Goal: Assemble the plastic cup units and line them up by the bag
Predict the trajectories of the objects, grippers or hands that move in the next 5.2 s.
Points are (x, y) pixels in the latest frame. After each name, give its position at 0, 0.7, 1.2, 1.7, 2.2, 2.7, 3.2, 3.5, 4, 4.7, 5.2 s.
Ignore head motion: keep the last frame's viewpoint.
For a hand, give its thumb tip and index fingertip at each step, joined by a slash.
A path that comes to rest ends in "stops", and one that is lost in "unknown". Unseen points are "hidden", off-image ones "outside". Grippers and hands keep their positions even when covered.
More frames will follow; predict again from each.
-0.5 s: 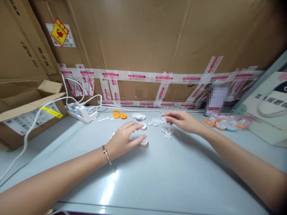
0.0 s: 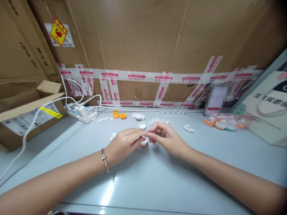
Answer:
white perforated plastic disc: (145, 136) (140, 128) (140, 129) (144, 130) (144, 132) (145, 132) (145, 132) (143, 128) stops
white perforated plastic disc: (167, 122) (164, 122) (162, 120) (147, 132) (148, 132) (148, 132) (148, 132) (146, 127) stops
white perforated plastic disc: (162, 121) (162, 121) (162, 121) (162, 121) (162, 121) (162, 121) (162, 121) (162, 121) (159, 120) (148, 128) (147, 127)
left hand: (143, 139)/(149, 137) (139, 131)/(142, 127) (139, 133)/(142, 131) (140, 136)/(146, 135) (140, 137)/(145, 137) (140, 138)/(145, 138) (144, 138)/(144, 136) (143, 133)/(142, 130) (142, 133)/(142, 129) (137, 133)/(142, 133) (137, 133)/(141, 134)
right hand: (146, 135)/(150, 135) (162, 121)/(162, 122) (160, 121)/(163, 122) (149, 131)/(145, 127) (148, 135)/(145, 129) (147, 136)/(146, 132) (148, 135)/(146, 132) (161, 117)/(159, 114) (158, 119)/(158, 120) (148, 126)/(146, 125) (148, 125)/(147, 125)

